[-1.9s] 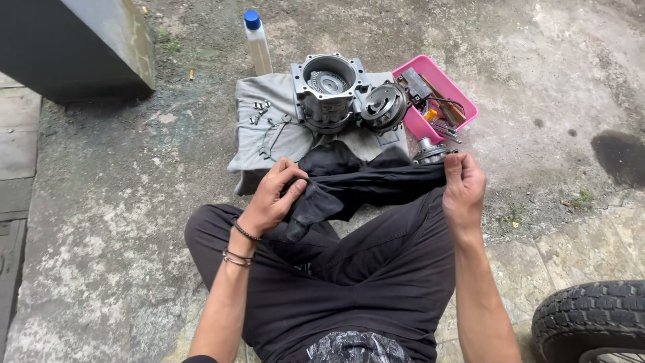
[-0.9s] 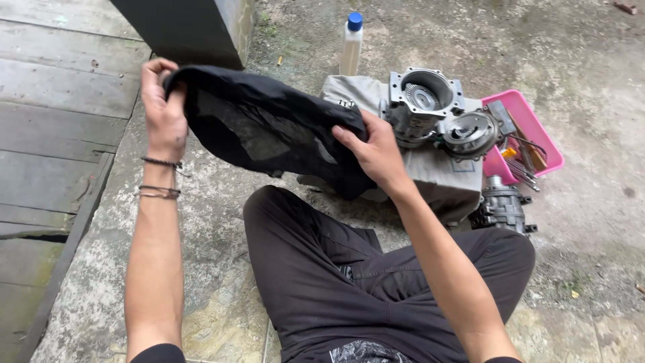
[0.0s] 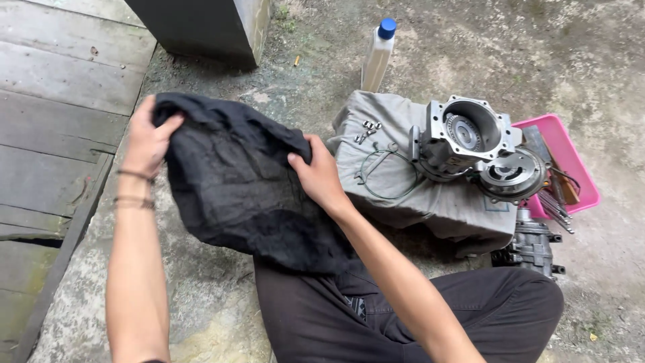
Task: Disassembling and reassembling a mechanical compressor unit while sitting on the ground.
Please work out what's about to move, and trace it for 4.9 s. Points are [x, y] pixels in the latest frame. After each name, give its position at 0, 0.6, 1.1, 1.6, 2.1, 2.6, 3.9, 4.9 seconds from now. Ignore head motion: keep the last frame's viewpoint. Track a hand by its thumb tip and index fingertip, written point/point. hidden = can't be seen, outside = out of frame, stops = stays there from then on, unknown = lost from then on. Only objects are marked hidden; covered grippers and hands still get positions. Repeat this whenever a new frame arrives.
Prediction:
black cloth: [247, 182] [273, 158] [274, 157] [268, 160] stops
green O-ring: [390, 175] [390, 175] [390, 175] [390, 175] [393, 177] [397, 183] [283, 175] [285, 173]
left hand: [190, 120]/[179, 98] [240, 124]/[220, 110] [287, 191]/[277, 166] [285, 183]/[283, 161] [362, 149]/[363, 127] [388, 182]/[390, 174] [272, 192]/[274, 176] [515, 156]/[514, 142]
right hand: [287, 158]/[293, 141] [301, 133]/[315, 117] [304, 188]/[325, 169] [296, 195]/[315, 166] [378, 194]/[375, 182] [411, 209]/[410, 199] [295, 206]/[292, 196] [565, 170]/[595, 156]

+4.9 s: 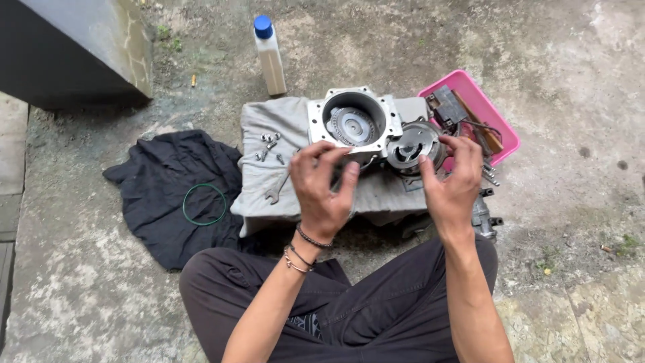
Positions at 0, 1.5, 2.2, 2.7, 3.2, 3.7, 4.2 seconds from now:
flat metal washer ring: [351, 126] [341, 129] [340, 131] [335, 128] [260, 190] [283, 204] [278, 203]
small steel wrench: [281, 182] [281, 182] [281, 182] [281, 182] [281, 182] [268, 185] [249, 191]
left hand: [356, 162]/[351, 148] [355, 154]/[312, 108] [354, 155]/[311, 111] [325, 153]/[309, 122] [236, 188]/[242, 191] [260, 211]/[250, 201] [231, 212]/[229, 207]
right hand: [422, 156]/[440, 137] [348, 119]/[355, 113] [344, 124]/[347, 108] [340, 117]/[345, 113] [275, 190]/[276, 184] [296, 210]/[299, 203] [293, 210]/[295, 202]

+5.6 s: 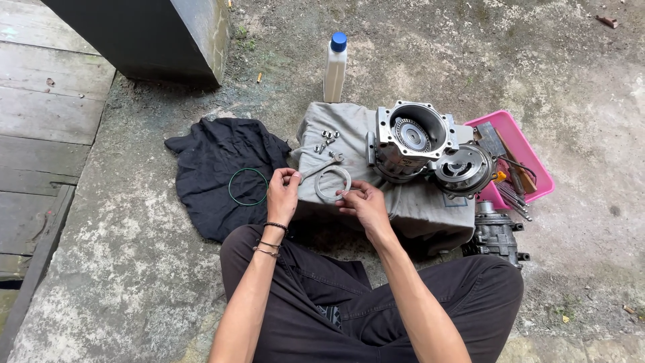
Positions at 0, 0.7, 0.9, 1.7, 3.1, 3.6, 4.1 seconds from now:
flat metal washer ring: [333, 185] [333, 188] [331, 185] [245, 175] [270, 182] stops
left hand: [298, 175]/[296, 175] [299, 192]/[291, 179] [298, 195]/[287, 180] [235, 185]/[235, 185] [418, 187]/[430, 178] [385, 156]/[383, 140] [372, 156]/[362, 140]
right hand: [344, 194]/[345, 183] [345, 199]/[347, 193] [343, 198]/[346, 192] [343, 209]/[342, 199] [477, 167]/[528, 153] [427, 126]/[409, 113] [425, 137]/[409, 108]

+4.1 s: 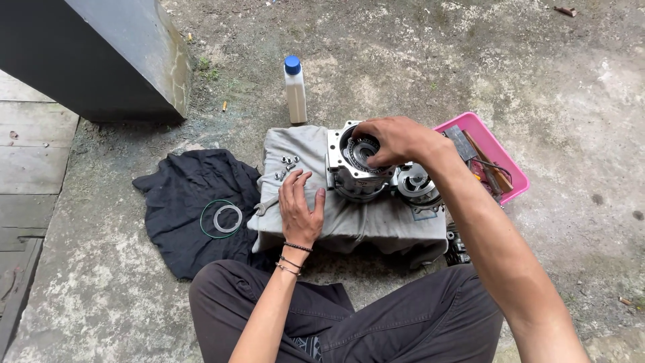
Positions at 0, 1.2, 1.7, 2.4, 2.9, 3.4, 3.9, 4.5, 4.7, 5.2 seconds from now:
needle roller bearing ring: [364, 152] [364, 152] [364, 154] [363, 152] [362, 150] [369, 149] [377, 120] [294, 199] [203, 209] [209, 222]
left hand: [323, 188]/[312, 172] [325, 190]/[315, 179] [325, 190]/[319, 183] [325, 190]/[320, 185] [324, 190]/[320, 186] [325, 190]/[321, 187] [325, 190]/[321, 188] [276, 209]/[283, 205] [191, 221]/[200, 218] [200, 227]/[204, 226]
right hand: [372, 164]/[356, 134] [367, 172]/[350, 135] [370, 170]/[351, 141] [371, 174]/[353, 140] [360, 168]/[345, 131] [364, 174]/[364, 139] [386, 107]/[379, 106] [317, 199]/[317, 201] [300, 210]/[301, 217] [287, 220]/[284, 221]

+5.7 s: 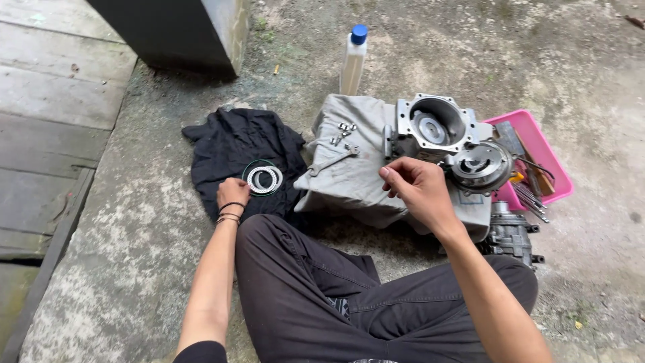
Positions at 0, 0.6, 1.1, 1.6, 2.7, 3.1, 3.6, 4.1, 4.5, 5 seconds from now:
round metal compressor end cover: [480, 165] [480, 165] [484, 158] [491, 194] [392, 201] [343, 178] [246, 156] [224, 171] [242, 172] [244, 168]
left hand: [247, 188]/[247, 185] [357, 150]/[354, 149] [460, 192]/[456, 183] [484, 189]/[458, 184] [384, 202]/[381, 198] [325, 177]/[326, 174] [230, 155]/[233, 158] [212, 176]/[217, 175] [234, 176]/[233, 170] [238, 169]/[233, 168]
right hand: [384, 172]/[381, 178] [525, 148]/[543, 138] [490, 166]/[512, 159] [505, 206]/[527, 193] [434, 217]/[434, 193] [425, 225]/[419, 204] [396, 233]/[389, 215] [376, 247]/[368, 230] [372, 247]/[366, 231] [375, 250]/[370, 234]

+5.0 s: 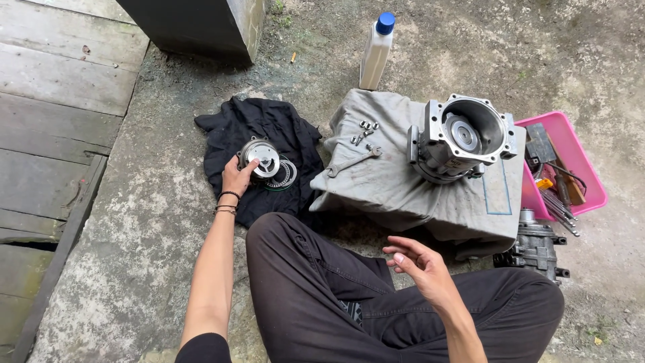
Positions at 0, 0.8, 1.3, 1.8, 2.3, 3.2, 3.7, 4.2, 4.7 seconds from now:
round metal compressor end cover: [260, 160] [261, 150] [271, 152] stops
open metal compressor housing: [465, 136] [465, 136] [465, 136] [476, 132] [478, 147] [482, 159] [482, 163] [476, 163] [479, 167]
left hand: [255, 162]/[250, 161] [261, 149]/[243, 153] [291, 137]/[271, 111] [480, 127]/[450, 101] [464, 153]/[455, 118] [459, 162]/[457, 128] [460, 167]/[465, 134] [453, 166]/[459, 135] [458, 171]/[462, 138]
right hand: [397, 257]/[391, 239] [406, 258]/[399, 241] [524, 177]/[542, 158] [500, 140]/[499, 143] [498, 167]/[502, 154] [503, 181]/[510, 165] [497, 183]/[504, 169] [489, 181]/[498, 170] [490, 182]/[498, 172]

